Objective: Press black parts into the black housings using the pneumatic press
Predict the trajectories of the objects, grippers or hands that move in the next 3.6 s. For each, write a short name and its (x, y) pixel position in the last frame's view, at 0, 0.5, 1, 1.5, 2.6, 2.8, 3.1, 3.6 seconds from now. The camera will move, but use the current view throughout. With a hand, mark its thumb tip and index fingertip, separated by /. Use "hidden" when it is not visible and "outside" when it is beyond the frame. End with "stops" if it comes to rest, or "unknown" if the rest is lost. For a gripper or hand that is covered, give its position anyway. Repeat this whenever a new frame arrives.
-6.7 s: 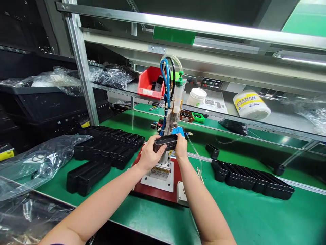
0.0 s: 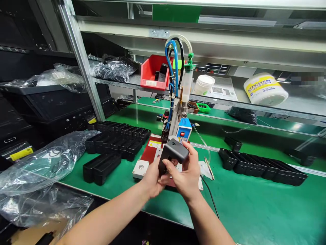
black L-shaped ribbed part: (172, 154) (164, 168) (163, 178) (154, 194) (153, 192) (162, 188) (170, 163) (174, 140)
left hand: (167, 154)/(171, 162) (162, 176)/(166, 184) (152, 163)/(157, 171) (133, 176)/(140, 173) (153, 179)/(164, 205) (163, 186)/(169, 209) (168, 169)/(166, 155) (172, 128)/(173, 128)
right hand: (166, 160)/(183, 142) (166, 161)/(176, 147) (159, 192)/(171, 163) (158, 199)/(166, 173) (163, 178)/(163, 164) (174, 179)/(173, 163) (177, 176)/(182, 158) (172, 147)/(177, 137)

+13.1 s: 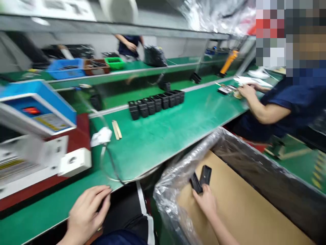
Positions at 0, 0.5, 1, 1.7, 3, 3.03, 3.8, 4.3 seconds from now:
black hollow plastic housing: (205, 177) (200, 182) (195, 187) hidden outside outside outside outside
left hand: (108, 196)/(111, 193) (100, 199)/(107, 197) (87, 206)/(92, 201) (85, 203)/(92, 202) outside outside unknown

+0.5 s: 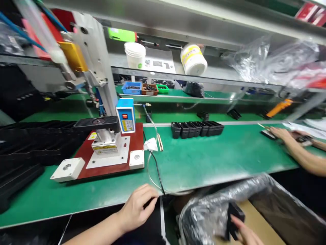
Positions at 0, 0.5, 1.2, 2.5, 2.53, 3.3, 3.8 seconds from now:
black hollow plastic housing: (230, 227) (224, 231) hidden (99, 170) (99, 170) (77, 116) (88, 114)
left hand: (154, 196)/(159, 197) (140, 198)/(144, 196) (138, 195)/(143, 196) (84, 166)/(90, 150) (84, 168)/(89, 150) (56, 116)/(67, 113) (70, 108)/(81, 107)

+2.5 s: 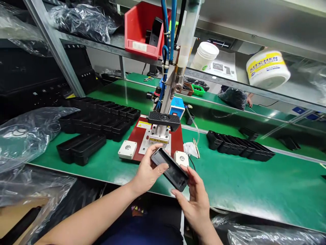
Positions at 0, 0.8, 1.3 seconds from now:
black hollow plastic housing: (170, 169) (169, 118) (166, 114)
left hand: (167, 165)/(162, 147) (161, 117)/(161, 113) (158, 107)/(161, 107)
right hand: (176, 190)/(188, 169) (178, 126)/(178, 112) (173, 117)/(173, 109)

